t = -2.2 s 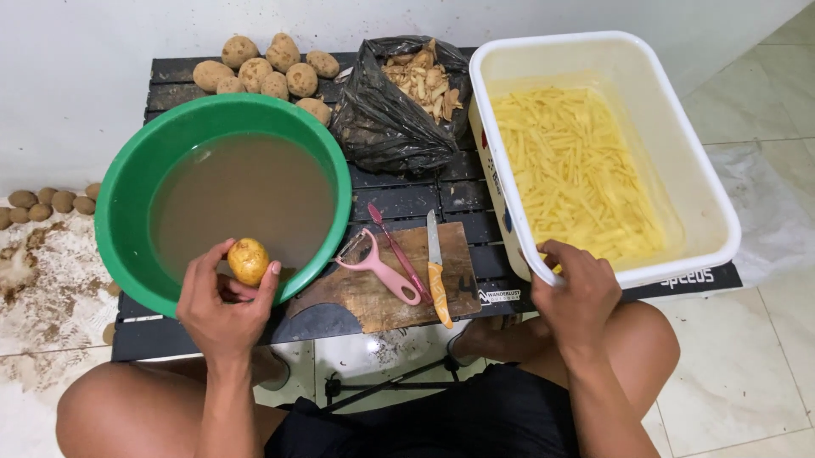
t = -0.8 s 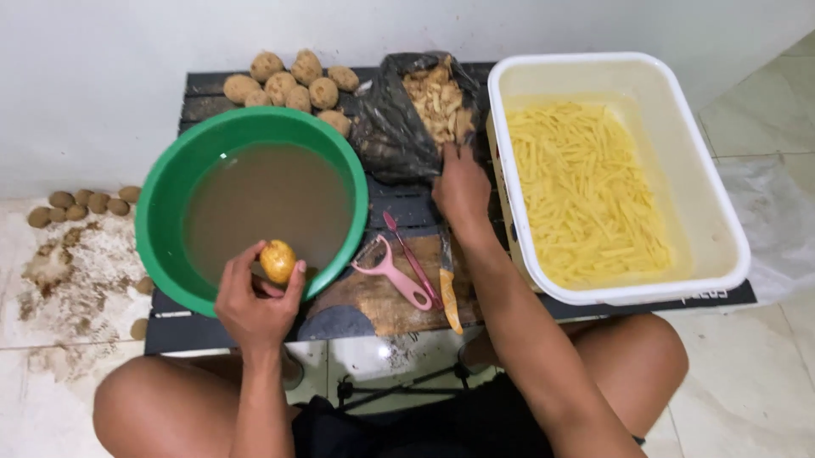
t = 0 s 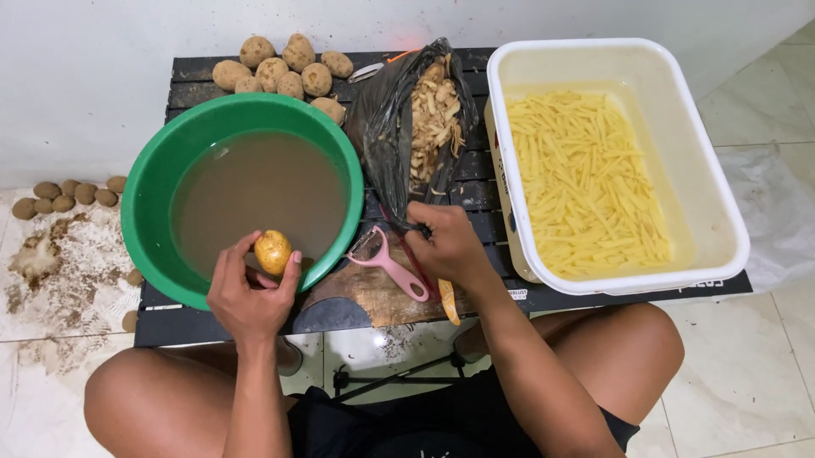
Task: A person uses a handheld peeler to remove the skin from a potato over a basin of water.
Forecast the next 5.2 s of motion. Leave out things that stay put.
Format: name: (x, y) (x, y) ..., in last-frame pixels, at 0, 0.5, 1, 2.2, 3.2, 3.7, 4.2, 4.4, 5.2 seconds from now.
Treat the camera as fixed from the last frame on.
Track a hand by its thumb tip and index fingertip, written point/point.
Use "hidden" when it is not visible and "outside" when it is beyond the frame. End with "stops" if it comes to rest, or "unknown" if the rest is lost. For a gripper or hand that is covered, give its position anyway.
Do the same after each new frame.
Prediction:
washed yellow potato: (273, 252) (275, 254) (269, 255) (385, 238) (369, 251) (367, 274) (365, 275) (347, 266) (317, 258)
black plastic bag of peels: (413, 130) (412, 178) (423, 177) (417, 186) stops
left hand: (294, 252)/(255, 235) (295, 253)/(257, 237) (293, 256)/(258, 236) (398, 246)/(383, 218) (380, 262)/(367, 231) (385, 285)/(366, 254) (380, 287)/(364, 257) (356, 279)/(341, 246) (318, 276)/(306, 227)
right hand: (413, 226)/(424, 238) (417, 284)/(410, 291) (454, 285)/(473, 251) (467, 221)/(473, 211) (447, 186)/(437, 190) (453, 194)/(458, 173) (433, 205)/(432, 186) (429, 236)/(436, 228) (464, 245)/(474, 243)

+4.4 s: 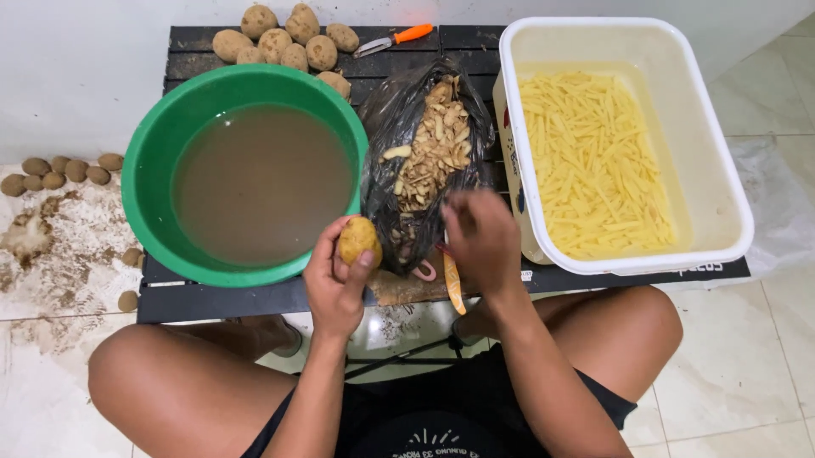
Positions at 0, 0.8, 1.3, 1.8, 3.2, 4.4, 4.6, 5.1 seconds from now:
washed yellow potato: (359, 242) (333, 230) (333, 231) (334, 233) (336, 245) (372, 265) (362, 254) (333, 295)
dark pink toothbrush: (443, 248) (443, 248) (443, 248) (443, 248) (443, 248) (505, 268) (504, 262) (464, 333)
left hand: (369, 254)/(352, 222) (336, 247)/(321, 199) (337, 244)/(323, 200) (339, 246)/(325, 205) (344, 256)/(327, 217) (383, 277)/(366, 241) (373, 265)/(358, 232) (335, 314)/(332, 265)
right hand: (440, 215)/(447, 207) (472, 227)/(482, 224) (479, 186)/(492, 163) (478, 184)/(488, 162) (459, 166)/(458, 158) (517, 283)/(509, 271) (527, 288)/(521, 269) (510, 341)/(488, 322)

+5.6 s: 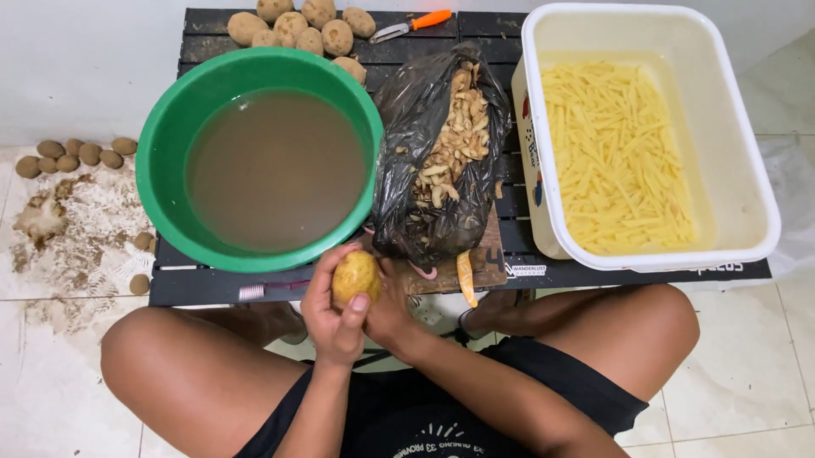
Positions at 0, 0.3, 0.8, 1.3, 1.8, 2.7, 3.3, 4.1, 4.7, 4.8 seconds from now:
washed yellow potato: (355, 279) (346, 260) (330, 261) (373, 255) (376, 245) (430, 206) (436, 187) (421, 148) (440, 168) (444, 169)
pink Y-shaped peeler: (424, 271) (424, 271) (421, 263) (418, 255) (441, 298) (549, 237) (526, 221) (521, 131) (522, 168) (524, 177)
left hand: (360, 295)/(350, 249) (355, 275)/(343, 238) (340, 273)/(325, 241) (381, 266)/(366, 225) (391, 259)/(367, 218) (429, 217)/(429, 176) (455, 207)/(431, 155) (430, 165)/(417, 120) (438, 181)/(432, 141) (441, 184)/(434, 143)
right hand: (347, 286)/(347, 277) (352, 283)/(353, 283) (405, 268)/(413, 257) (403, 256)/(416, 242) (434, 288)/(434, 256) (501, 228)/(489, 183) (488, 195)/(494, 161) (485, 164)/(490, 136) (483, 186)/(487, 162) (490, 188)/(495, 162)

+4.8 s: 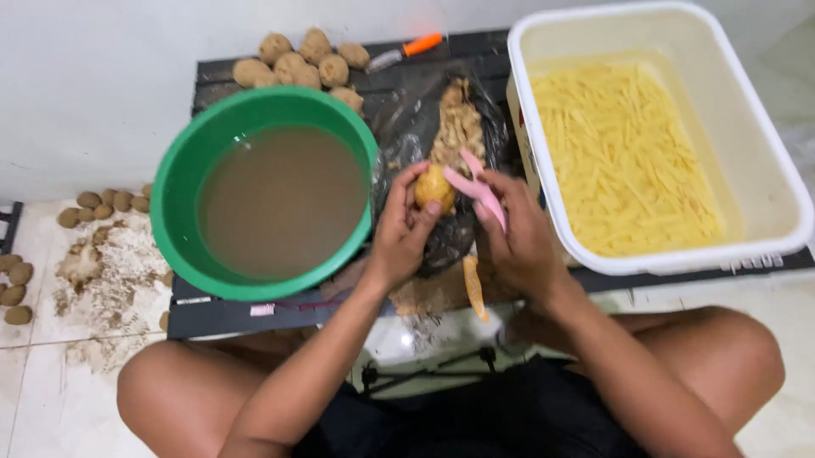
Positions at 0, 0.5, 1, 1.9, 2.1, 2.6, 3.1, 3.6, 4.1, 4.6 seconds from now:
pink Y-shaped peeler: (478, 190) (479, 178) (476, 187) (447, 190) (448, 194) (448, 196) (443, 197) (439, 199) stops
left hand: (432, 205)/(423, 165) (442, 212)/(424, 167) (429, 196)/(425, 156) (412, 193)/(415, 158) (409, 194)/(413, 160) (409, 193)/(414, 162) (406, 190)/(409, 162) (405, 195)/(409, 166) (400, 195)/(405, 168) (399, 194)/(402, 168)
right hand: (480, 204)/(483, 178) (478, 200)/(489, 176) (478, 199)/(482, 179) (450, 207)/(453, 193) (450, 212)/(452, 199) (449, 213)/(450, 202) (446, 219)/(448, 206) (443, 224)/(442, 210) stops

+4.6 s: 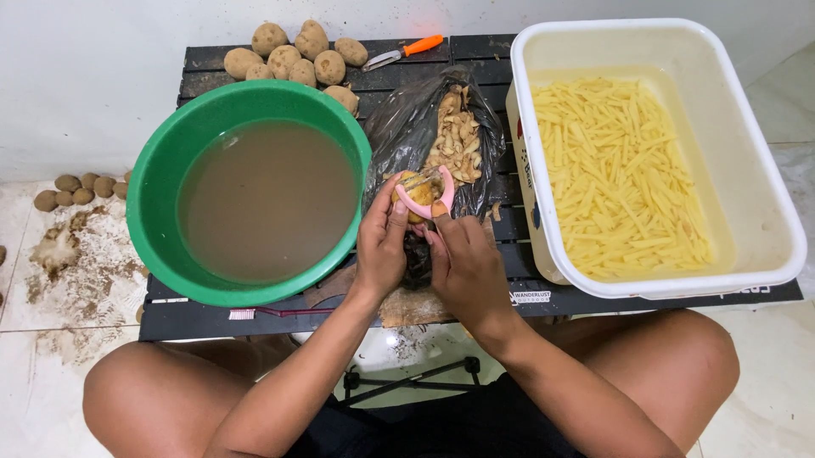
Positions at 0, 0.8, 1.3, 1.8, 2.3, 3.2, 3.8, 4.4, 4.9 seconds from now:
washed yellow potato: (414, 196) (417, 188) (412, 198) (400, 189) (402, 194) (397, 193) (392, 191) (388, 187) (387, 185)
pink Y-shaped peeler: (430, 209) (436, 202) (431, 212) (431, 211) (427, 208) (426, 217) (420, 217) stops
left hand: (391, 201)/(396, 173) (395, 196)/(406, 161) (391, 204)/(399, 167) (376, 193)/(388, 158) (382, 198)/(394, 158) (381, 200)/(386, 165) (371, 198)/(379, 166) (365, 194)/(371, 163) (362, 192)/(370, 162)
right hand: (432, 236)/(434, 223) (437, 229)/(438, 219) (431, 237)/(435, 230) (431, 235)/(436, 229) (429, 226)/(434, 216) (424, 237)/(433, 226) (418, 241)/(424, 232) stops

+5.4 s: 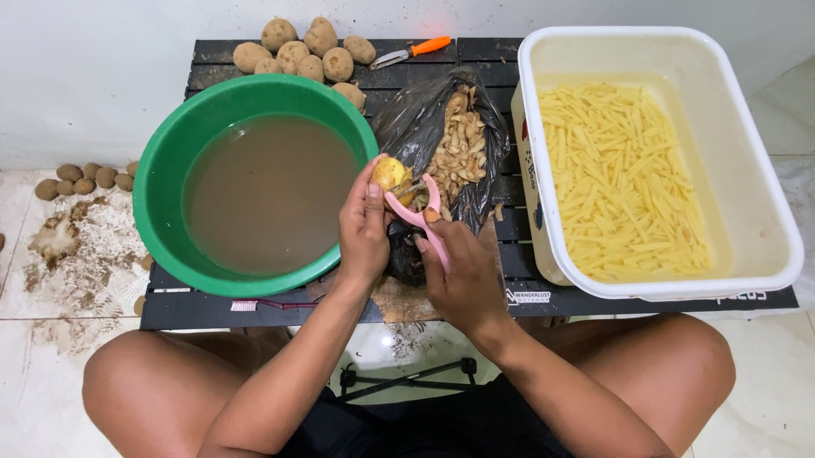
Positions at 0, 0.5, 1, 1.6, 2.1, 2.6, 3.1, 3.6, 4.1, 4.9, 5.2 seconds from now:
washed yellow potato: (391, 179) (388, 177) (386, 176) (386, 178) (381, 178) (379, 177) (380, 177) (383, 179) (370, 170) stops
pink Y-shaped peeler: (420, 218) (420, 219) (419, 218) (417, 219) (414, 220) (411, 221) (412, 222) (414, 223) (415, 228) (481, 189) (455, 197)
left hand: (368, 185)/(377, 156) (368, 185)/(375, 157) (365, 185)/(370, 158) (367, 184)/(374, 162) (365, 186)/(367, 160) (360, 182)/(366, 159) (359, 182)/(366, 161) (362, 180)/(372, 161) (360, 182)/(343, 156) (367, 176)/(359, 149) (373, 178)/(357, 148)
right hand: (421, 240)/(426, 231) (420, 239)/(424, 232) (422, 241)/(425, 231) (422, 243)/(423, 234) (418, 245)/(420, 235) (415, 247)/(416, 237) (416, 248)/(417, 236) (417, 248)/(418, 237) (415, 248)/(420, 238) (476, 206)/(492, 185) (452, 214)/(464, 186)

